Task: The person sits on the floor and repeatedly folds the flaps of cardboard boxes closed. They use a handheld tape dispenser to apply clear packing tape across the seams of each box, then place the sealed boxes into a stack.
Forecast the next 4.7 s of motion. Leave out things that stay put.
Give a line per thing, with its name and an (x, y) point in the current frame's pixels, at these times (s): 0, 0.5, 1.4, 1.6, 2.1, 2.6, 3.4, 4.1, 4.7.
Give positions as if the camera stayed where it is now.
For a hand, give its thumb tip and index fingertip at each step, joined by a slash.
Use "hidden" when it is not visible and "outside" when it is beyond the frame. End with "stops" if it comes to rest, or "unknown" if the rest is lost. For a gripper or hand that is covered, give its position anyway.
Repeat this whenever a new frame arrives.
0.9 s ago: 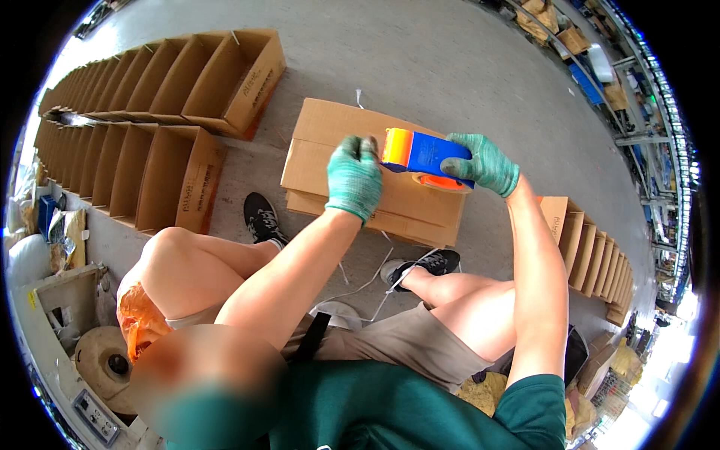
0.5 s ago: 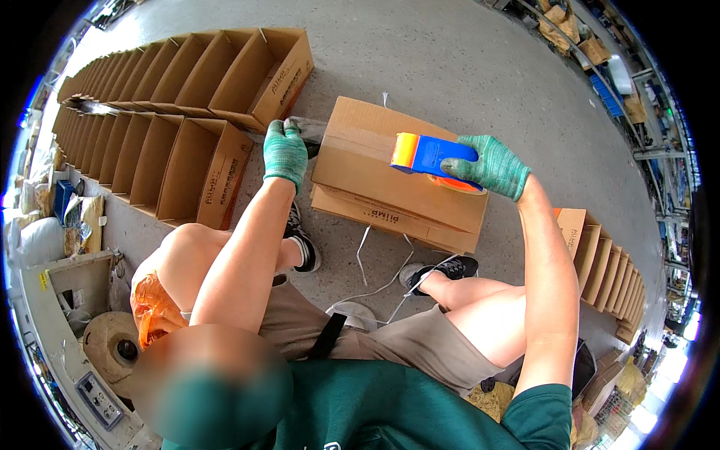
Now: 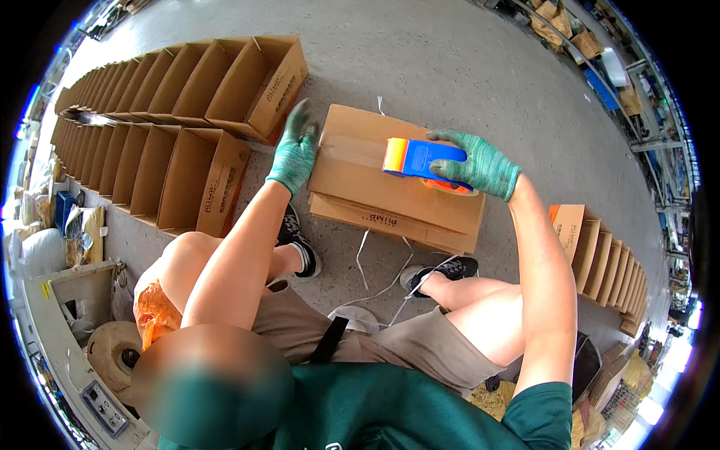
blue and orange tape dispenser: (429, 163) (541, 200) (487, 188) (477, 201) stops
brown cardboard box with orange print: (391, 163) (401, 167) (402, 167) (399, 168) (398, 168) (388, 163) (544, 188) (546, 230) (547, 226)
brown cardboard box with orange print: (391, 217) (391, 217) (391, 217) (391, 217) (391, 217) (391, 217) (391, 217) (391, 217) (397, 181)
left hand: (318, 128)/(317, 111) (325, 133)/(332, 117) (345, 147)/(335, 116) (343, 150)/(331, 119) (337, 141)/(321, 109) (287, 109)/(293, 126) (449, 95)/(461, 76) (319, 175)/(320, 171) (306, 180)/(306, 166)
right hand: (434, 165)/(431, 139) (548, 206)/(546, 189) (477, 178)/(470, 191) (480, 176)/(473, 184) (386, 137)/(399, 113) (501, 146)/(469, 141) (561, 268)/(557, 261) (525, 260)/(532, 257) (497, 224)/(494, 201)

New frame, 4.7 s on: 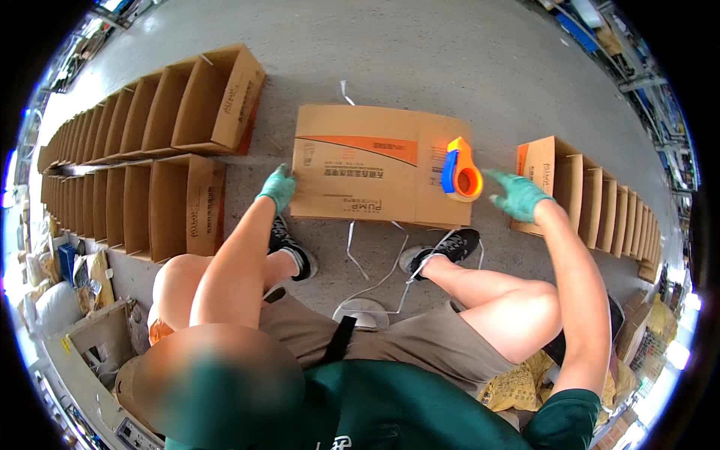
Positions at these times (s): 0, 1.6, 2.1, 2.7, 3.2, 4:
brown cardboard box with orange print: (381, 164) (332, 129) (349, 124) (377, 136) (369, 142) (362, 156)
left hand: (290, 179)/(288, 165) (221, 134)/(220, 115) (268, 171)/(264, 132) (286, 159)/(287, 127) (308, 147)/(272, 110) (283, 139)/(272, 113)
right hand: (494, 195)/(488, 170) (454, 145)/(456, 93) (458, 149)/(447, 149) (443, 155)/(440, 133) (461, 113)/(466, 104) (428, 152)/(444, 120)

